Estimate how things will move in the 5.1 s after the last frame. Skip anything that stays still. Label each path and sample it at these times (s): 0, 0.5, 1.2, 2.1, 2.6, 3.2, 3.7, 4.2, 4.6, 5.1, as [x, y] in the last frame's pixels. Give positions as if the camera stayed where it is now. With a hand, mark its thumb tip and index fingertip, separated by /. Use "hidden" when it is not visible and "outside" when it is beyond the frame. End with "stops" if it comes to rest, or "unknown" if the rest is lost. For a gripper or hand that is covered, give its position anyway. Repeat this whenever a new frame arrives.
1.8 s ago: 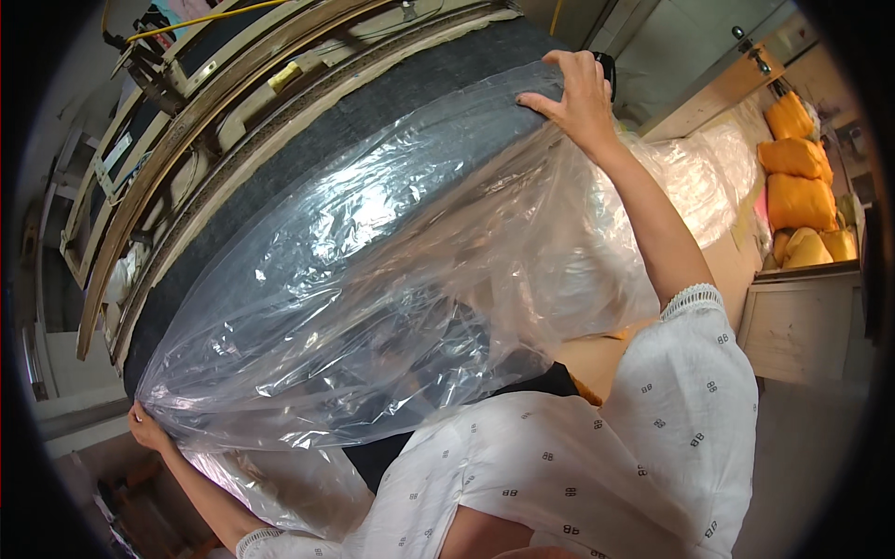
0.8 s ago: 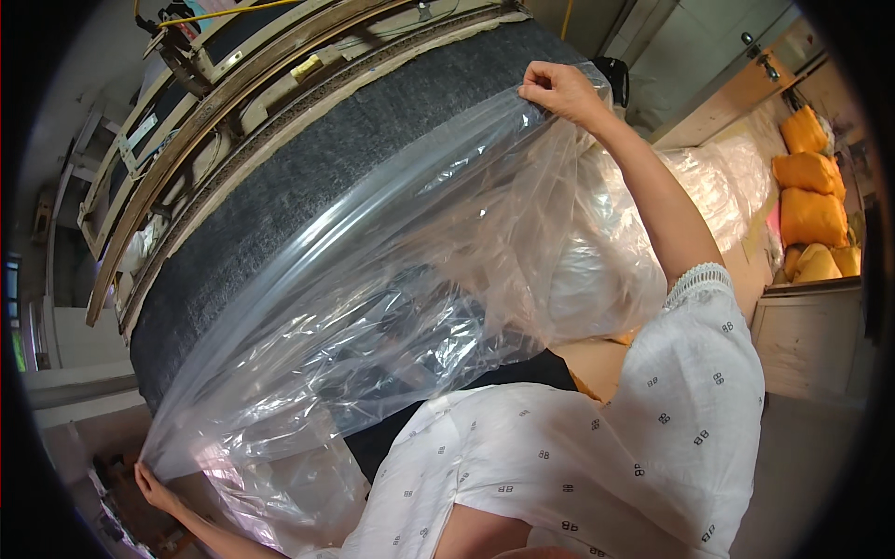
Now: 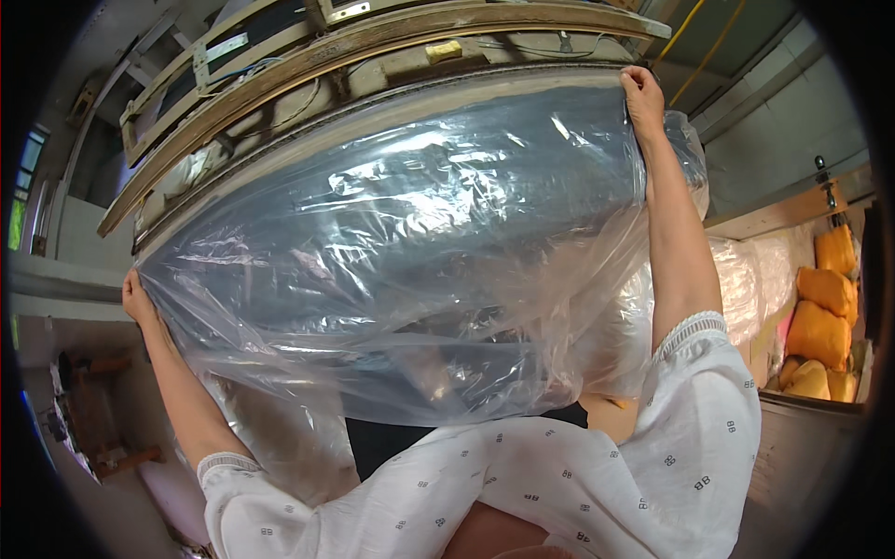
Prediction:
large clear plastic sheet: [413, 259] [417, 239] [424, 234] [538, 325] [466, 416] [544, 290] [511, 258] [400, 292] [365, 297] [344, 319]
left hand: [131, 272]/[133, 271] [134, 242]/[135, 243] [128, 250]/[135, 251] [473, 250]/[477, 259] unknown
right hand: [624, 73]/[623, 73] [619, 66]/[629, 69] [627, 61]/[633, 71] [642, 192]/[637, 185] [624, 268]/[617, 260] [795, 151]/[787, 140] [657, 109]/[672, 86] [671, 105]/[672, 97] [590, 49]/[594, 34] [477, 329]/[470, 320]

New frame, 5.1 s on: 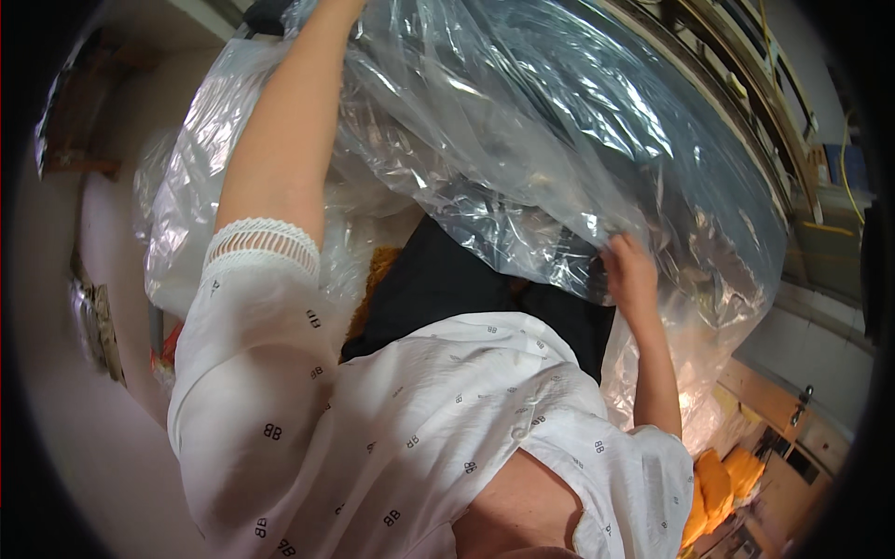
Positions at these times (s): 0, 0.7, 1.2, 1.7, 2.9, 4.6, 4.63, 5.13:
large clear plastic sheet: [538, 154] [527, 162] [640, 202] [583, 186] [626, 221] [623, 162] [623, 160] [623, 153]
right hand: [611, 257]/[611, 246] [658, 254]/[676, 238] [740, 360]/[735, 354] [740, 319]/[718, 287] [751, 241]/[747, 248] [778, 189]/[777, 191] [778, 188]/[777, 190] [777, 187]/[780, 199]

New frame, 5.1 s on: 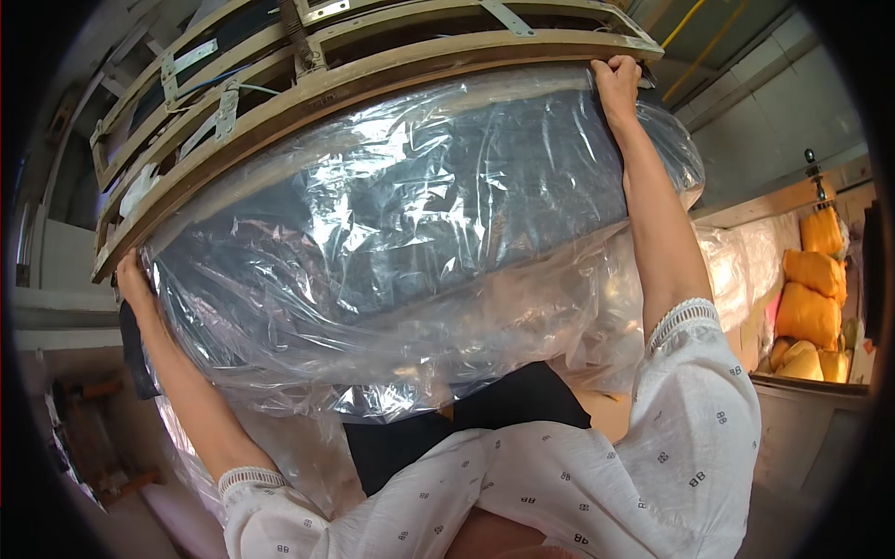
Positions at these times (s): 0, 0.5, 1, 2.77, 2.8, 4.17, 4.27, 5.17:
large clear plastic sheet: [413, 245] [415, 241] [417, 321] [496, 329] [480, 325] [410, 295] [380, 299] [264, 325]
left hand: [131, 250]/[137, 253] [149, 253]/[151, 252] [106, 496]/[100, 481] [309, 196]/[304, 177] [272, 198]/[264, 184] [120, 294]/[123, 298] [116, 295]/[118, 294] [113, 300]/[117, 296]
right hand: [595, 60]/[611, 63] [620, 53]/[620, 61] [534, 173]/[526, 170] [578, 298]/[588, 286] [574, 308]/[585, 296] [688, 101]/[679, 97] [674, 91]/[669, 91] [267, 399]/[239, 378]

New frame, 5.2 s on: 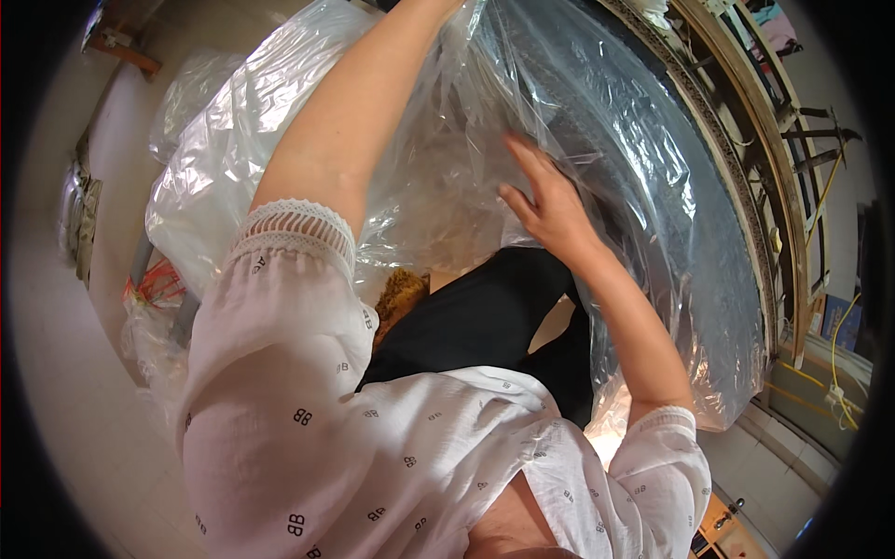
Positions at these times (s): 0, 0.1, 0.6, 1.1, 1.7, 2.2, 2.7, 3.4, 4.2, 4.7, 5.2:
large clear plastic sheet: [538, 140] [544, 135] [562, 155] [572, 142] [647, 327] [668, 363] [653, 317] [647, 314] [603, 300] [597, 312] [650, 275]
right hand: [506, 187]/[512, 140] [480, 161]/[485, 124] [466, 120]/[479, 115] [635, 93]/[576, 83] [724, 456]/[733, 427] [744, 492]/[753, 494] [748, 389]/[752, 393] [767, 380]/[761, 381] [711, 386]/[708, 388] [718, 388]/[716, 388] [789, 379]/[791, 377]

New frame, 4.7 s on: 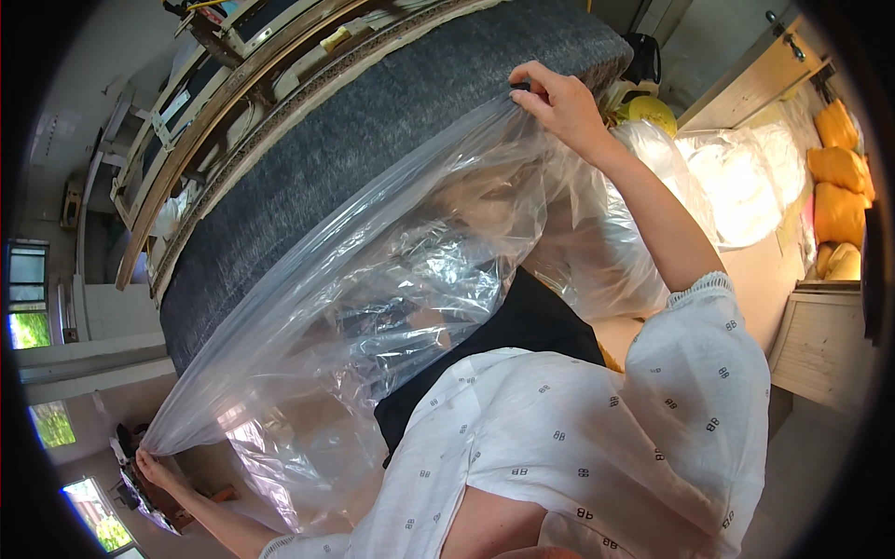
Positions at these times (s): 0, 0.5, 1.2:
large clear plastic sheet: [399, 279] [333, 251] [335, 236]
left hand: [138, 450]/[137, 445] [148, 335]/[151, 335] [155, 279]/[157, 283]
right hand: [522, 96]/[528, 95] outside outside

